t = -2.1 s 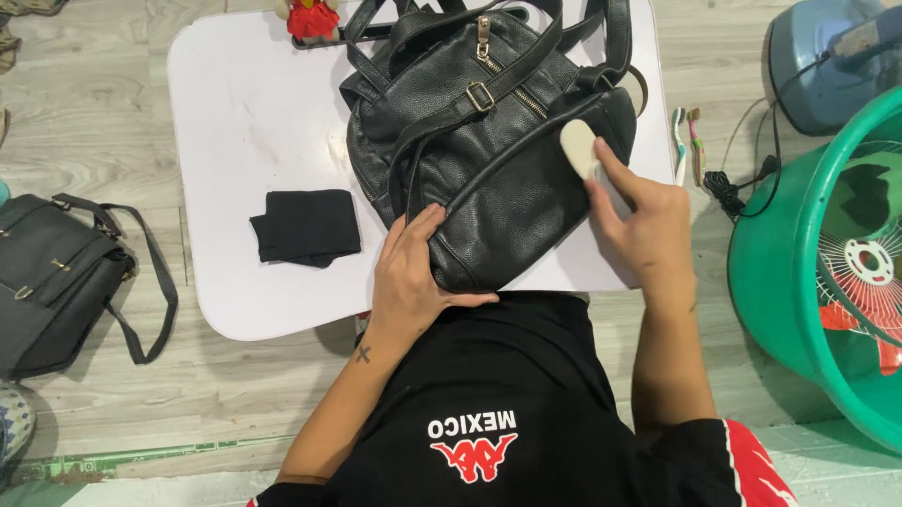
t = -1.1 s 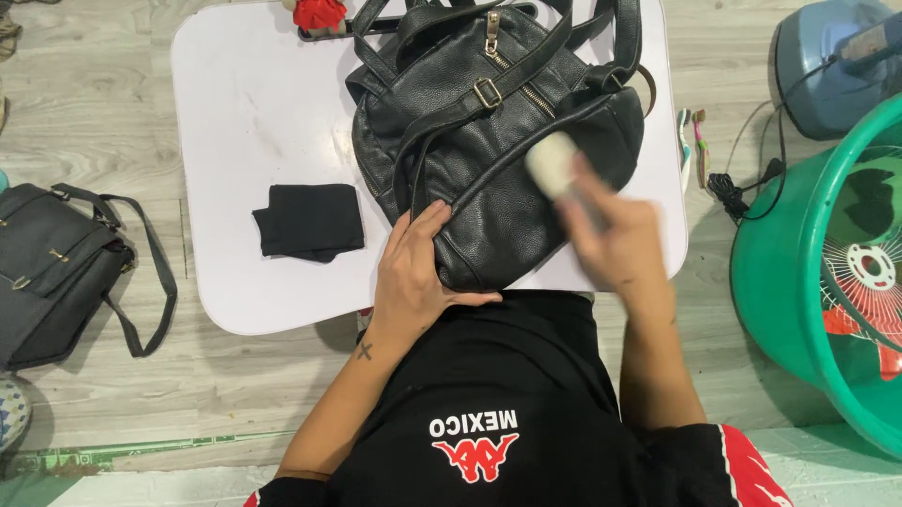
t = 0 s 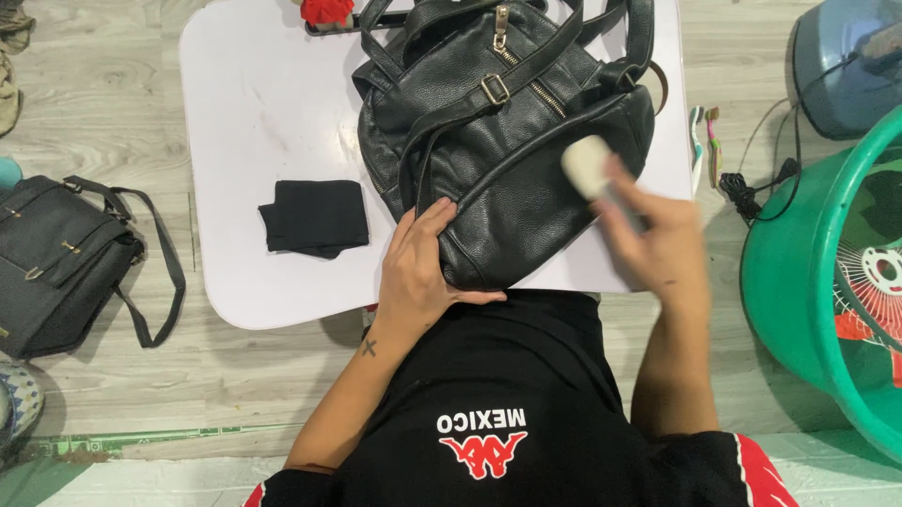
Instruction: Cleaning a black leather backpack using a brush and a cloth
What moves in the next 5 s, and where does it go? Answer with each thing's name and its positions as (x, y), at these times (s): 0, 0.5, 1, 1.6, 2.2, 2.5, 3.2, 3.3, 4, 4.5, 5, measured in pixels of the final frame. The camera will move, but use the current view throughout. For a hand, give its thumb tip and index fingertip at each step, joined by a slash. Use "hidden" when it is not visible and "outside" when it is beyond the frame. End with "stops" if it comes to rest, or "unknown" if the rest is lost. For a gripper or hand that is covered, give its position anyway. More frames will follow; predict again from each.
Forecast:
cream brush with grey handle: (603, 182) (612, 182) (558, 199) (583, 184) (518, 246) (536, 244) (560, 209) (524, 251) (594, 177) (589, 187) (598, 184)
folded black cloth: (316, 217) (316, 217) (316, 217) (316, 217) (316, 217) (316, 217) (316, 217) (316, 217) (316, 217) (314, 211) (525, 222)
left hand: (507, 298)/(450, 214) (506, 298)/(450, 214) (506, 299)/(451, 215) (507, 302)/(451, 216) (507, 303)/(451, 217) (509, 301)/(451, 216) (509, 303)/(451, 214) (508, 300)/(450, 215) (501, 306)/(458, 207) (342, 213)/(307, 177) (516, 275)/(535, 233)
right hand: (600, 208)/(602, 168) (616, 211)/(615, 170) (562, 224)/(555, 186) (582, 206)/(579, 171) (515, 267)/(511, 241) (555, 270)/(544, 241) (558, 246)/(561, 248) (529, 278)/(520, 251) (590, 202)/(600, 158) (585, 212)/(596, 172) (590, 207)/(603, 165)

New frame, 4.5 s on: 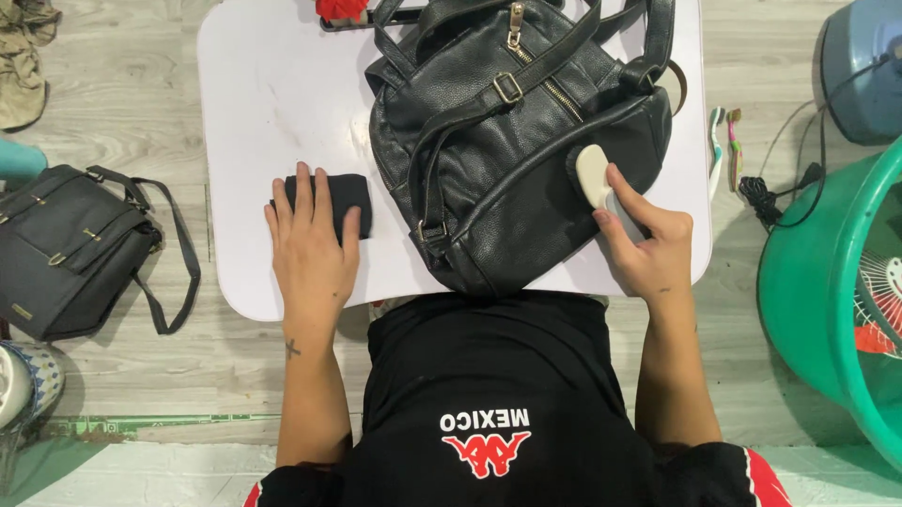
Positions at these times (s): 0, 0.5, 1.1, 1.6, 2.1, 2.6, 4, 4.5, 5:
cream brush with grey handle: (602, 190) (611, 188) (608, 188) (609, 185) (524, 251) (560, 212) (724, 177) (808, 164) (728, 89)
folded black cloth: (327, 207) (534, 225) (532, 230) (283, 171) stops
left hand: (354, 210)/(321, 174) (524, 277)/(546, 235) (540, 308)/(562, 280) (362, 217)/(314, 166) (476, 255)/(474, 194) (462, 247)/(476, 199) (509, 283)/(479, 201) (529, 285)/(556, 273) (489, 300)/(485, 258)
right hand: (597, 216)/(610, 175) (603, 211)/(617, 169) (605, 211)/(617, 172) (606, 209)/(619, 168) (524, 276)/(520, 236) (569, 239)/(565, 208) (711, 200)/(750, 161) (763, 183)/(753, 177) (680, 123)/(681, 107)

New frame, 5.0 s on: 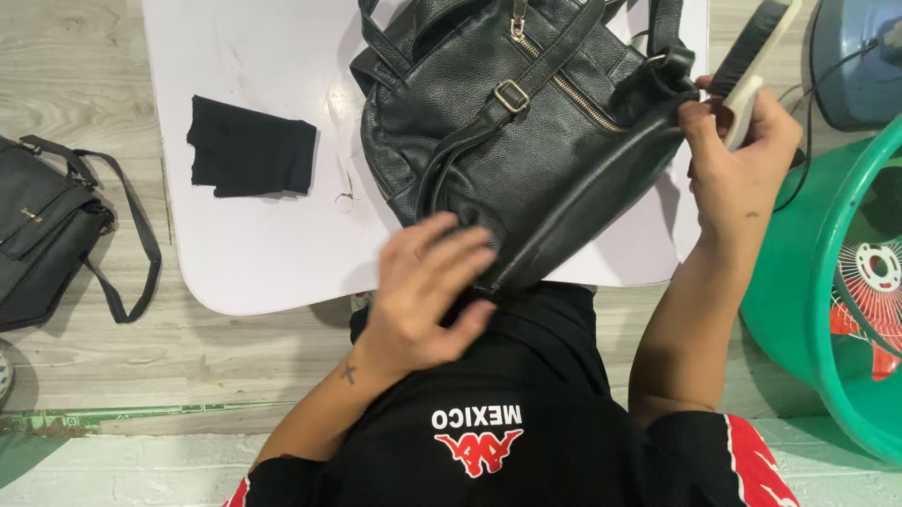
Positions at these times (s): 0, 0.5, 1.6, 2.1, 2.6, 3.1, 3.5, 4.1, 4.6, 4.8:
black leather backpack with gold zipper: (517, 132) (519, 129) (523, 112) (512, 111) stops
cream brush with grey handle: (751, 68) (720, 41) (742, 205) (656, 110) (674, 126) (500, 210) (511, 211) (510, 237) (600, 184) (604, 186)
folded black cloth: (251, 149) (251, 149) (251, 149) (251, 149) (251, 149) (251, 149) (251, 149) (251, 149) (251, 147) (265, 122)
left hand: (490, 299)/(487, 254) (448, 227)/(402, 156) (419, 186)/(377, 118) (549, 200)/(534, 117) (499, 203)/(490, 142) (445, 215)/(445, 144) (436, 205)/(442, 147) (428, 199)/(446, 148) (309, 186)/(266, 143) (281, 144)/(273, 119)
right hand: (696, 104)/(697, 86) (679, 77)/(688, 93) (706, 192)/(715, 189) (640, 135)/(616, 116) (642, 159)/(638, 144) (506, 242)/(497, 205) (515, 235)/(504, 179) (530, 261)/(505, 222) (598, 213)/(600, 152) (598, 213)/(601, 154)

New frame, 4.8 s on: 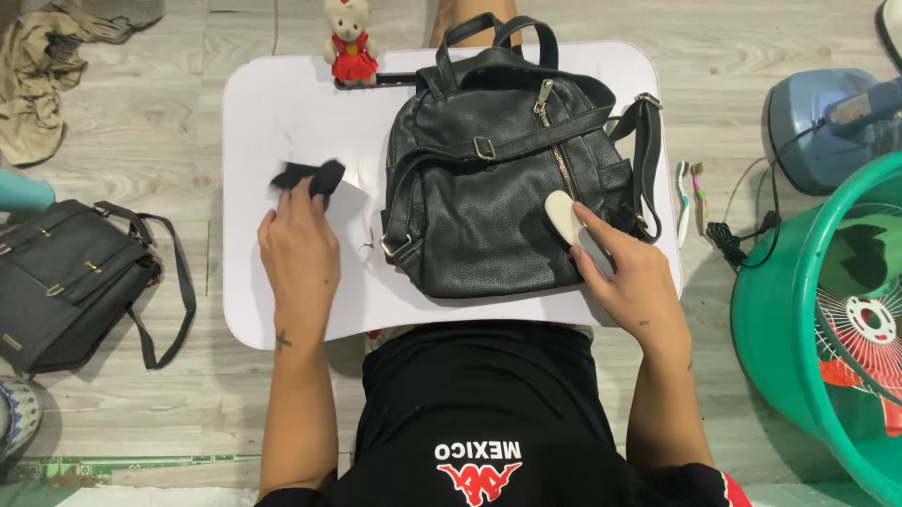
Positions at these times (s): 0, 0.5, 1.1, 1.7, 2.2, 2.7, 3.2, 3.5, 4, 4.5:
black leather backpack with gold zipper: (505, 179) (505, 179) (505, 179) (505, 179) (505, 179) (505, 179) (498, 173) (494, 169) (495, 175) (462, 197)
cream brush with grey handle: (574, 228) (576, 230) (587, 215) (506, 218) (527, 189) (694, 126) (593, 191) (521, 238) (597, 141) (583, 228)
folded black cloth: (307, 183) (484, 200) (497, 219) (412, 202) (416, 204) (346, 197) (331, 198) (329, 201) (301, 199) (310, 187)
left hand: (318, 200)/(313, 181) (517, 236)/(483, 181) (492, 253)/(504, 219) (422, 244)/(434, 208) (415, 254)/(433, 209) (321, 229)/(327, 181) (403, 230)/(400, 189) (363, 231)/(351, 186) (427, 242)/(400, 187) (318, 195)/(308, 161)
right hand: (571, 250)/(569, 203) (579, 251)/(577, 207) (597, 241)/(578, 193) (519, 248)/(505, 218) (518, 234)/(512, 202) (677, 148)/(706, 125) (539, 153)/(525, 121) (540, 199)/(550, 202) (616, 162)/(614, 158) (627, 251)/(611, 224)

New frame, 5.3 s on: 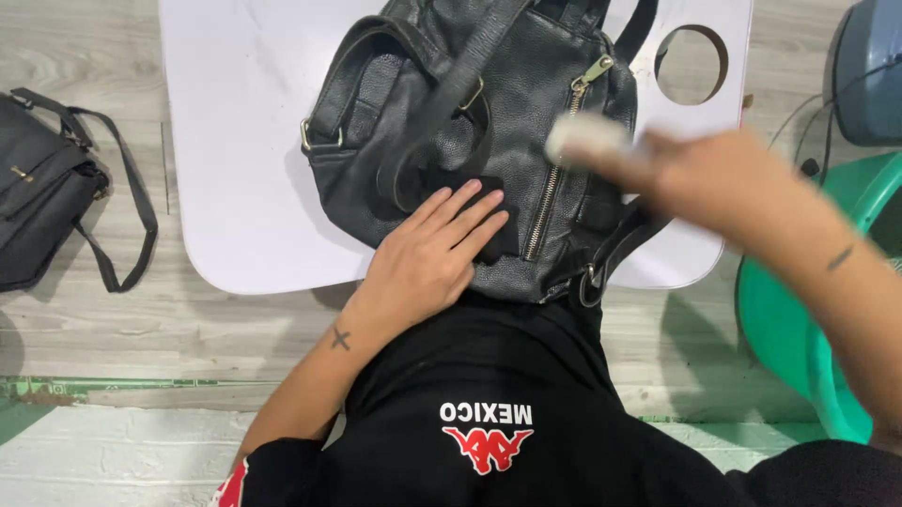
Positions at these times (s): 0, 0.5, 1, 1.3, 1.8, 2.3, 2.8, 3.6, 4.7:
cream brush with grey handle: (600, 144) (532, 246) (569, 155) (534, 213) (542, 234) (561, 152) (568, 105) (576, 87) (585, 136)
folded black cloth: (476, 214) (458, 162) (459, 163) (461, 162) (463, 161) (462, 159) (461, 160) (462, 157) (456, 154)
left hand: (469, 249)/(500, 215) (471, 185)/(473, 130) stops
right hand: (637, 180)/(570, 144) (577, 235)/(532, 220) (588, 195)/(543, 171) (564, 243)/(511, 234) (614, 229)/(526, 217) (623, 160)/(540, 140) (603, 144)/(545, 100) (573, 130)/(550, 83) (595, 182)/(561, 131)

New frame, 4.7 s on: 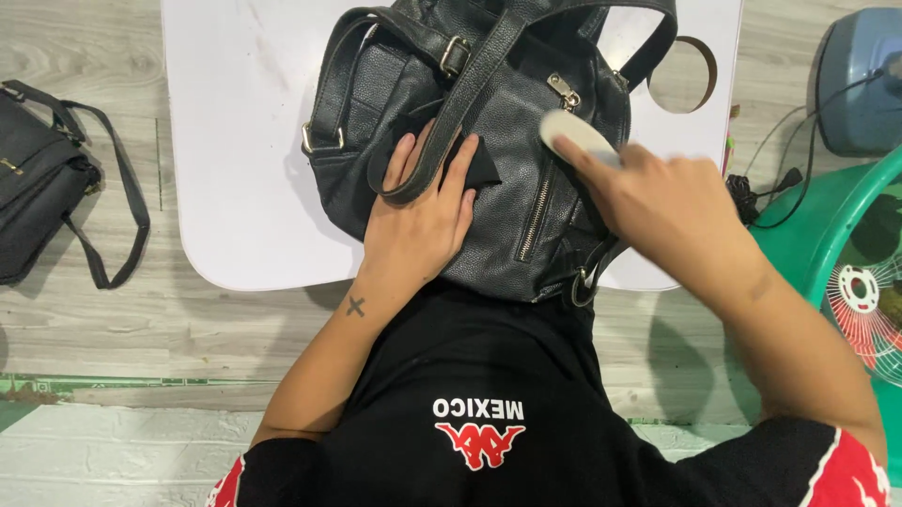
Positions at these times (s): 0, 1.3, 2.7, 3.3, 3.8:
cream brush with grey handle: (584, 142) (527, 46) (608, 24) (578, 47) (591, 103)
right hand: (592, 187)/(561, 137) (559, 94)/(583, 63) (599, 62)/(640, 40) (592, 76)/(635, 57) (599, 135)/(572, 96)

